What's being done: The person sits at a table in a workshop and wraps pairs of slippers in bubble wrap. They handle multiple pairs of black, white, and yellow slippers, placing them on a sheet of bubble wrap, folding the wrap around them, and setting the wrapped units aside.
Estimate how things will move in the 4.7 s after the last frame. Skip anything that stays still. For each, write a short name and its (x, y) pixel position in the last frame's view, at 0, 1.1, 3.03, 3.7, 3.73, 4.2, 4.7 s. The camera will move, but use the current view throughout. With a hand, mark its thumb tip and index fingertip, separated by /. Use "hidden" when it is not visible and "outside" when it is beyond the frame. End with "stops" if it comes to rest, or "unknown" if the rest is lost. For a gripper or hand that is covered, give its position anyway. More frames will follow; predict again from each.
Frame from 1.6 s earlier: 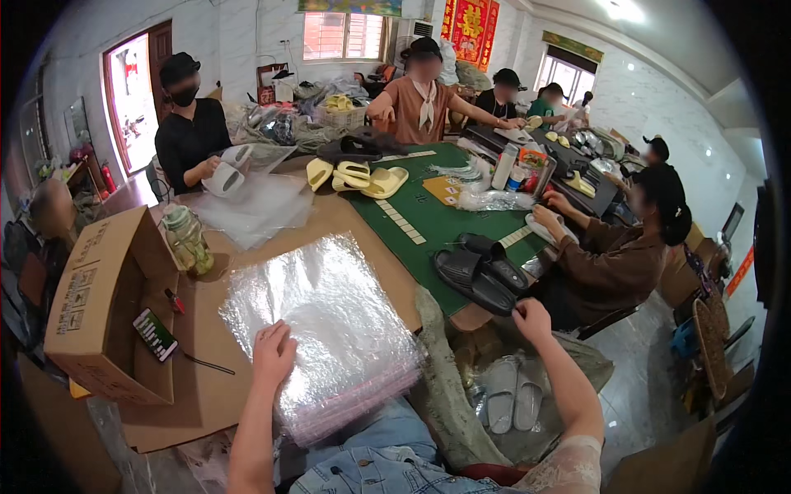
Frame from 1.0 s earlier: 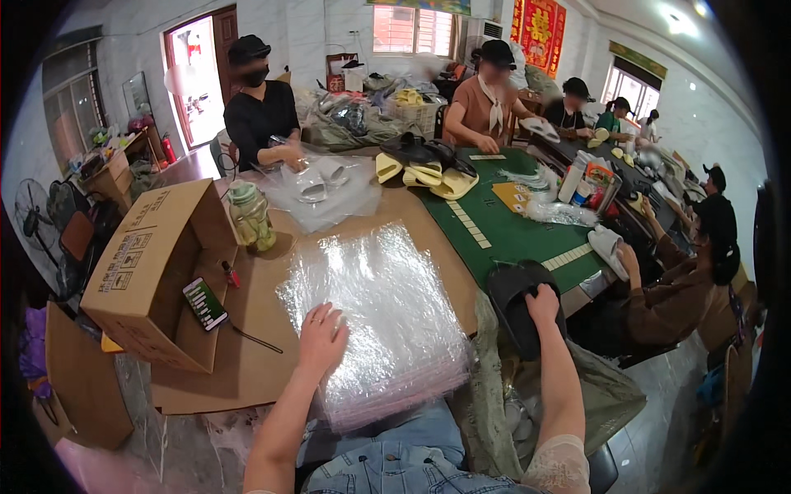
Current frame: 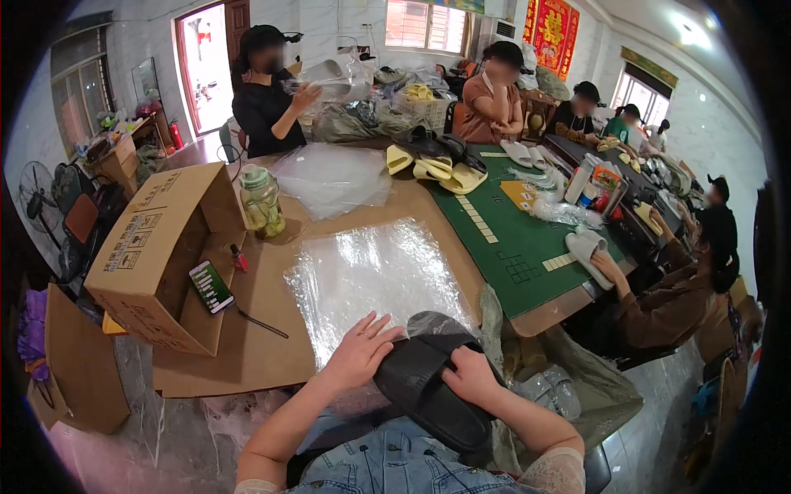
pair of black slippers: (439, 380) (391, 309) stops
left hand: (389, 346)/(400, 328) (363, 323)/(352, 289) (355, 321)/(341, 291) stops
right hand: (439, 371)/(453, 365) (389, 323)/(404, 303) stops

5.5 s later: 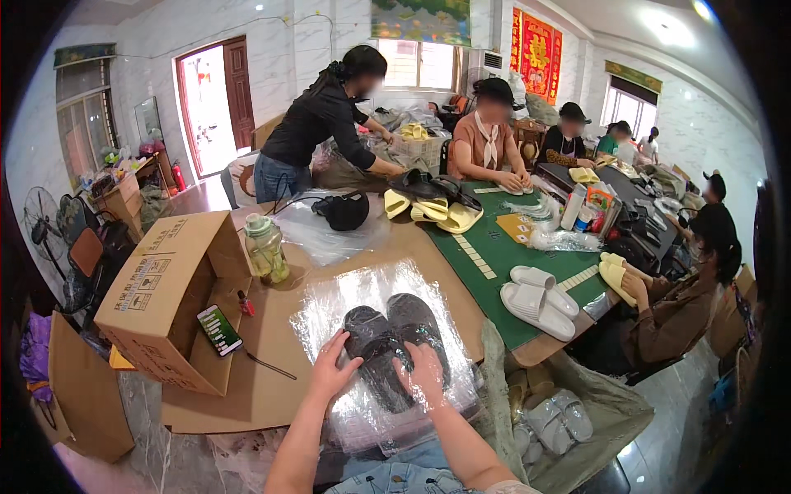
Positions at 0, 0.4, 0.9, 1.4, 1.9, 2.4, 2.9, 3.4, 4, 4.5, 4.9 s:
pair of black slippers: (395, 347) (396, 347) (395, 348) (395, 348) (397, 349) (394, 349) (403, 358) (564, 422) (540, 411) stops
pair of white slippers: (539, 301) (539, 301) (539, 301) (539, 301) (539, 301) (539, 301) (539, 301) (539, 301) (541, 299) (523, 330) (515, 367)
clear plastic wrapping bag: (384, 350) (384, 350) (384, 350) (384, 351) (386, 352) (387, 355) (396, 363) (560, 422) (540, 411) stops
right hand: (396, 360)/(408, 344) (396, 360)/(408, 344) (396, 360)/(408, 344) (397, 361)/(408, 344) (397, 375)/(404, 352) (412, 358)/(424, 358) (407, 354)/(419, 356) (577, 423)/(587, 422) (548, 309)/(556, 293) (531, 324)/(540, 327) (529, 365)/(527, 355)

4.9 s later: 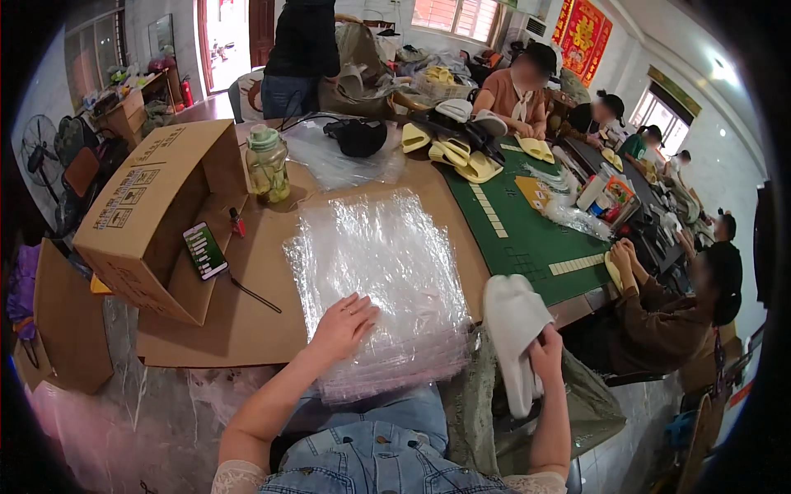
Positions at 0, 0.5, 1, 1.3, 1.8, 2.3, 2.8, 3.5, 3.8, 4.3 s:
pair of white slippers: (519, 340) (416, 360) (398, 333) (388, 280) (387, 286) stops
left hand: (372, 325)/(376, 309) (369, 319)/(382, 298) (397, 348)/(418, 328) (391, 366)/(414, 344) (357, 310)/(354, 270) (349, 303)/(340, 266) stops
right hand: (525, 338)/(525, 327) (432, 364)/(444, 354) (404, 332)/(415, 321) (384, 282)/(396, 281) (379, 309)/(397, 289) stops

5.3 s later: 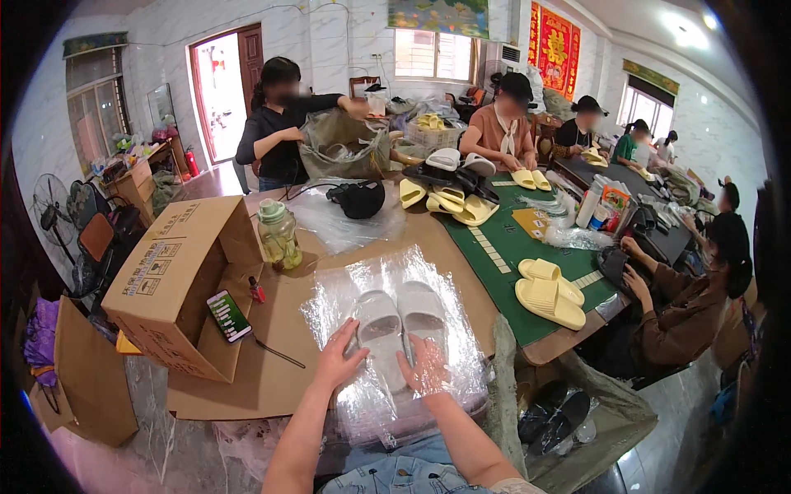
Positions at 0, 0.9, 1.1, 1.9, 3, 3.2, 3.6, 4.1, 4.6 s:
pair of white slippers: (402, 335) (407, 331) (408, 333) (404, 336) (434, 363) (497, 407) (572, 411) hidden hidden
pair of yellow slippers: (550, 293) (550, 293) (550, 293) (550, 293) (550, 293) (550, 293) (550, 293) (545, 290) (538, 332)
clear plastic wrapping bag: (394, 342) (396, 342) (399, 343) (398, 344) (431, 367) (494, 409) (571, 415) hidden hidden
left hand: (368, 352)/(356, 322) (372, 350)/(362, 320) (372, 351)/(360, 321) (366, 350)/(356, 321) (364, 346)/(362, 336) (363, 350)/(359, 337) (363, 351)/(360, 336) (364, 355)/(360, 340) (384, 375)/(380, 348)
right hand: (399, 354)/(413, 336) (407, 352)/(418, 335) (404, 353)/(417, 335) (400, 389)/(405, 367) (440, 361)/(451, 362) (508, 405)/(516, 401) (594, 371)/(598, 372) (548, 294)/(552, 288) (548, 334)/(556, 338)

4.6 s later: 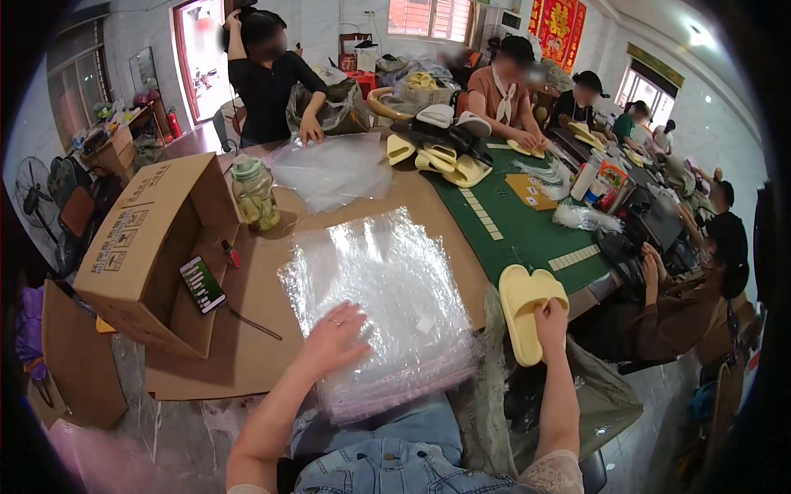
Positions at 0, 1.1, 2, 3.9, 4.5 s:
pair of yellow slippers: (531, 309) (400, 352) (380, 297) (384, 299) (384, 303)
left hand: (365, 347)/(361, 318) (394, 357)/(411, 341) (344, 308)/(343, 281) (335, 304)/(335, 284) (395, 393)/(399, 344)
right hand: (538, 308)/(546, 313) (413, 353)/(424, 346) (378, 295)/(390, 289) (533, 338)/(535, 340) (411, 395)/(405, 390)

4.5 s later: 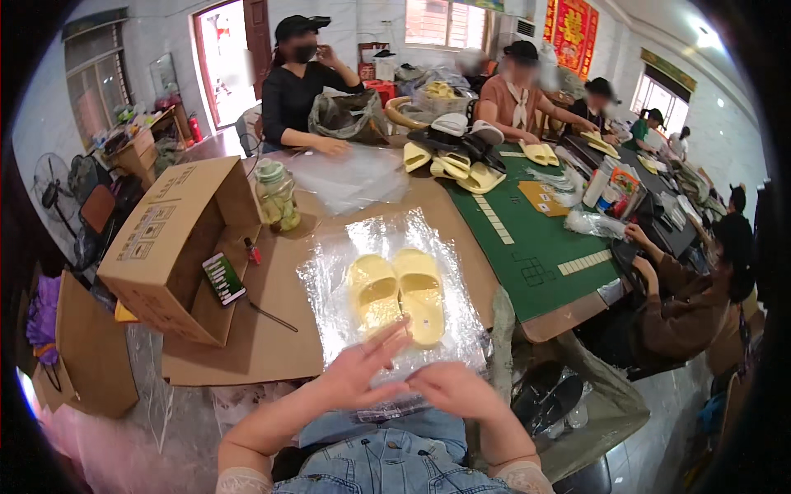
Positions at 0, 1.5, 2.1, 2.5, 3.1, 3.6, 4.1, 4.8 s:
left hand: (402, 381)/(407, 333) (292, 404)/(297, 403) (369, 301)/(363, 271) (356, 301)/(352, 278) (349, 298)/(349, 280) stops
right hand: (417, 384)/(411, 381) (479, 314)/(477, 313) (399, 288)/(416, 293) (398, 302)/(414, 311) stops

